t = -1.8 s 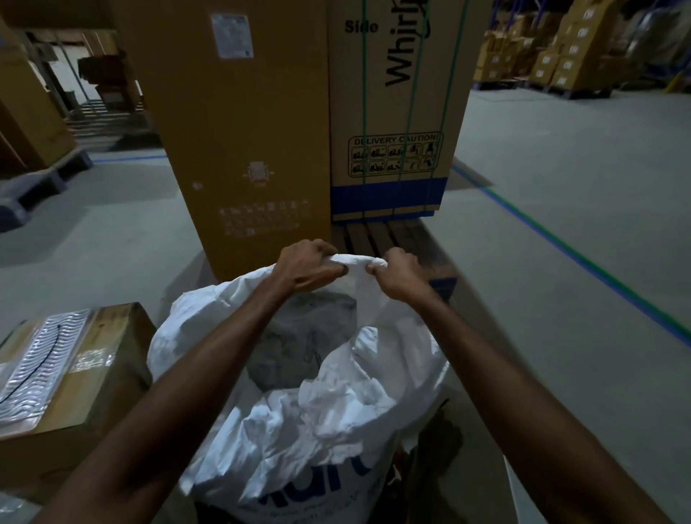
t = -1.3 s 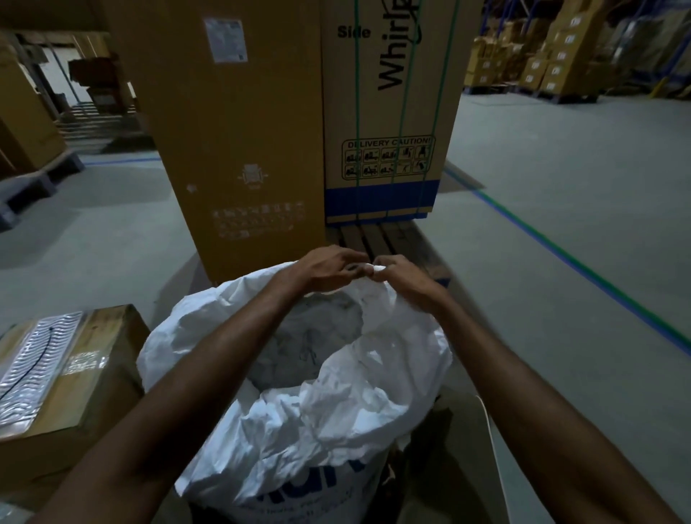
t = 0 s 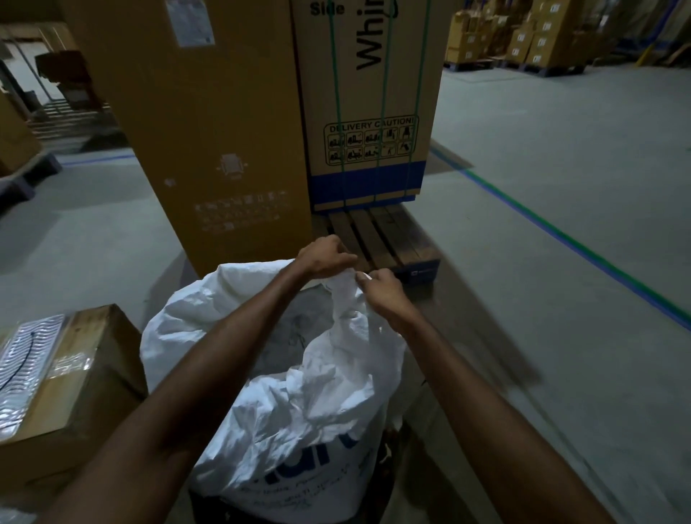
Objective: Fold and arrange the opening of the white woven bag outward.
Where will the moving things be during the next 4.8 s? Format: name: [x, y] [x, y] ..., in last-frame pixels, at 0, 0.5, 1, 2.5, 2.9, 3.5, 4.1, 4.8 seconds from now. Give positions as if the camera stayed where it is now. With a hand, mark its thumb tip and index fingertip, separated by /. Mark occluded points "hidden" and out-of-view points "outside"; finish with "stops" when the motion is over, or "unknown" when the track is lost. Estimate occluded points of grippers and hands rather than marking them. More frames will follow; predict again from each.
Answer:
white woven bag: [287, 391] [288, 381] [285, 383] [288, 381] [292, 384] [285, 375] [280, 388] [279, 387]
left hand: [356, 257]/[340, 273] [353, 278]/[356, 258] [342, 284]/[358, 256] [373, 284]/[377, 269] [365, 285]/[350, 289] [311, 323]/[315, 299] [302, 346]/[303, 311] [303, 349]/[287, 317]
right hand: [358, 270]/[361, 284] [367, 250]/[351, 263] [371, 271]/[356, 282] [389, 287]/[365, 284] [378, 291]/[369, 304] [373, 272]/[370, 277] [352, 307]/[344, 308] [330, 335]/[321, 322]

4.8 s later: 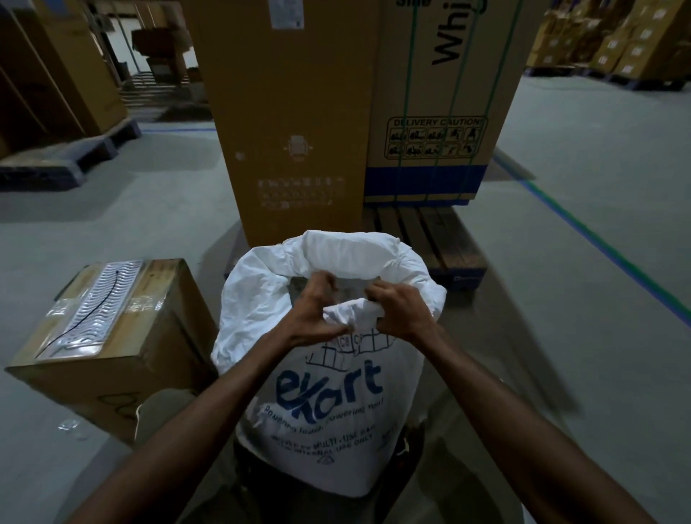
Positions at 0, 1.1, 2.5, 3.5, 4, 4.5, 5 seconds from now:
white woven bag: [326, 357] [314, 353] [321, 353] [325, 353] [318, 352] [312, 351] [310, 351]
left hand: [353, 326]/[342, 293] [310, 318]/[321, 315] [254, 308]/[266, 314] [265, 317]/[244, 335] [229, 313]/[243, 316] [239, 320]/[236, 325] [236, 335]/[248, 328]
right hand: [378, 318]/[372, 304] [341, 363]/[327, 315] [279, 354]/[287, 342] [274, 382]/[263, 365] [230, 370]/[250, 348] [249, 369]/[240, 353] [251, 325]/[220, 296]

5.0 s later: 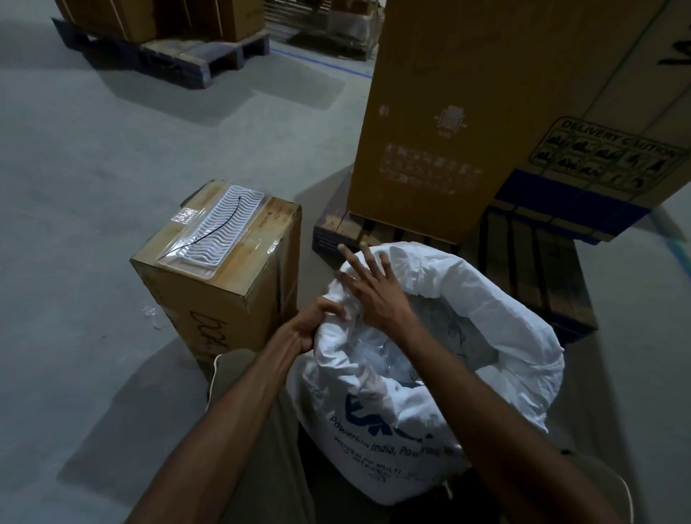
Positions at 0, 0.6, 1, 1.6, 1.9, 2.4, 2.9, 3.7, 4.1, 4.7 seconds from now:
white woven bag: [419, 370] [427, 359] [429, 356] [430, 357] [434, 361] [433, 357] [434, 360] [430, 367] stops
left hand: [351, 322]/[358, 315] [365, 316]/[354, 301] [365, 313]/[350, 301] [344, 302]/[340, 303] [365, 315]/[342, 280] [373, 297]/[367, 287] [402, 287]/[397, 267] [433, 286]/[428, 269] [432, 294]/[441, 255] [451, 314]/[448, 287]
right hand: [358, 309]/[338, 268] [364, 295]/[358, 271] [363, 287]/[361, 270] [384, 298]/[365, 257] [378, 291]/[377, 270] [400, 288]/[390, 256] [411, 301]/[407, 273] [437, 297]/[439, 271] [451, 299]/[463, 288] [475, 317]/[482, 302]

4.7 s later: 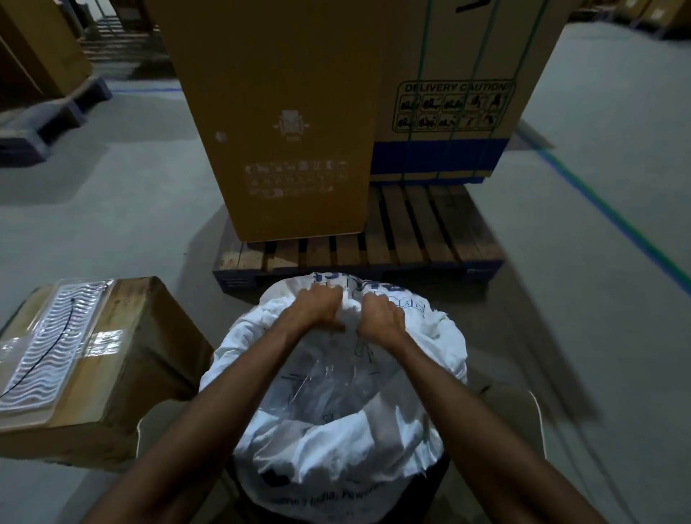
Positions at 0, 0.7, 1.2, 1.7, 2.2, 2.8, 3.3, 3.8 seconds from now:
left hand: [342, 329]/[333, 301] [375, 312]/[364, 295] [363, 297]/[350, 307] [388, 297]/[372, 312] [412, 315]/[410, 298] [428, 308]/[429, 288] [436, 314]/[437, 299] [449, 329]/[463, 301]
right hand: [363, 324]/[367, 304] [368, 337]/[380, 316] [393, 340]/[409, 311] [382, 343]/[404, 314] [400, 339]/[414, 322] [406, 350]/[417, 343] [441, 338]/[442, 338] [459, 312]/[432, 320]

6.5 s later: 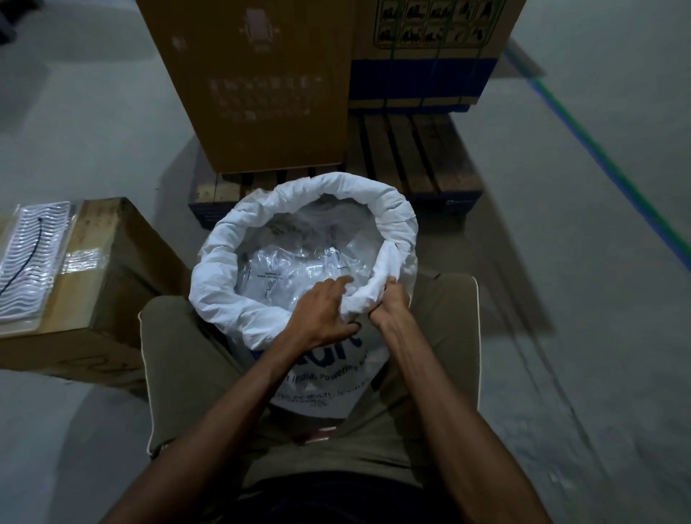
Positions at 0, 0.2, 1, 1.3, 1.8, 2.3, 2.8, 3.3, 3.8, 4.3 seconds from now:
white woven bag: [309, 290] [308, 291] [308, 294] [311, 293] [309, 291] [313, 290] [310, 293] [309, 315] [308, 322] [304, 319]
left hand: [358, 326]/[352, 279] [346, 338]/[345, 311] [307, 341]/[310, 311] [315, 325]/[313, 332] [296, 352]/[307, 316] [300, 330]/[300, 335] [304, 353]/[315, 327] [274, 347]/[240, 353] [256, 358]/[277, 340] [251, 338]/[247, 346]
right hand: [389, 280]/[380, 281] [383, 283]/[374, 281] [370, 323]/[360, 319] [331, 334]/[327, 302] [343, 342]/[334, 333] [353, 340]/[339, 322] [357, 339]/[348, 340] [355, 350]/[346, 343] [309, 385]/[314, 340] [331, 377]/[324, 367]

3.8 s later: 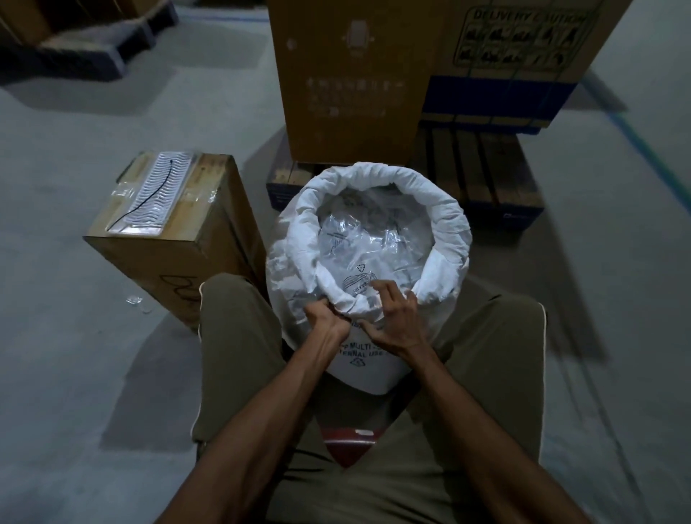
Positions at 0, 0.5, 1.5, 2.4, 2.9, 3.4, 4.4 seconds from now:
white woven bag: [367, 272] [364, 269] [359, 265] [356, 257] [357, 251] [361, 253] [370, 251]
left hand: [317, 297]/[336, 288] [319, 272]/[310, 286] [310, 243]/[284, 243] [301, 233]/[273, 224] [286, 217]/[282, 231] [291, 217]/[285, 229] [312, 233]/[295, 200]
right hand: [361, 323]/[370, 287] [379, 325]/[375, 313] [329, 298]/[335, 291] [296, 271]/[311, 276] [291, 249]/[310, 265] [309, 229]/[298, 214] [313, 215]/[314, 201]

